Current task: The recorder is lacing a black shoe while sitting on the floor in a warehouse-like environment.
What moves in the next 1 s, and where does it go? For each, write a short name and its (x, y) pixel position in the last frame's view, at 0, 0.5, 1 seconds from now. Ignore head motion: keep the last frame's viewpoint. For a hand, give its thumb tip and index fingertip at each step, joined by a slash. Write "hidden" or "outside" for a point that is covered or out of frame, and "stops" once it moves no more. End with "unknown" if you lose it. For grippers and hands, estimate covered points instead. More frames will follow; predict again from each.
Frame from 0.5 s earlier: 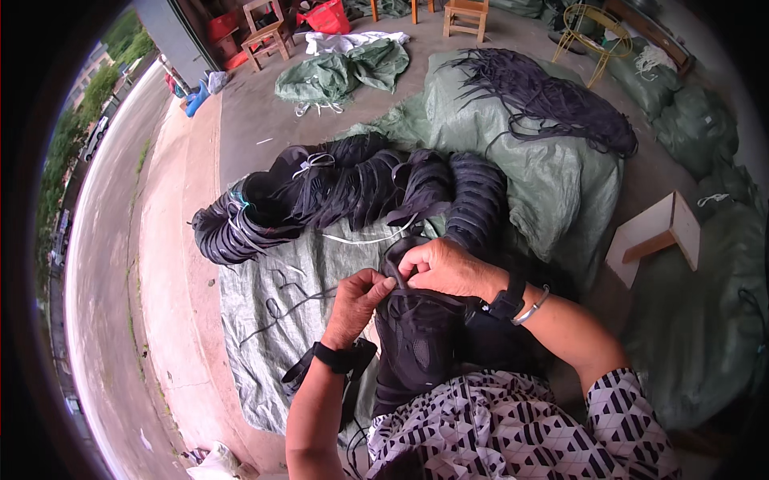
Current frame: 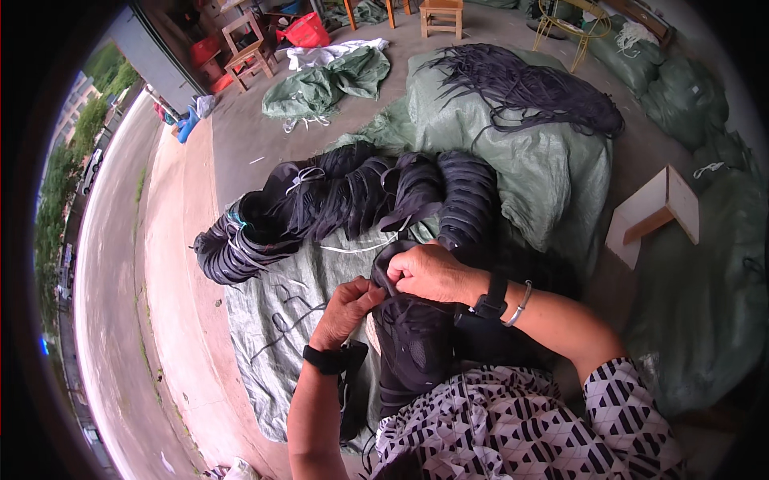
black shoelace: (392, 294) (423, 295) (410, 303)
left hand: (383, 290)/(379, 302) (378, 288)/(383, 304) (360, 296)/(372, 314)
right hand: (401, 285)/(399, 283) (488, 235)/(493, 233) (442, 295)/(453, 300)

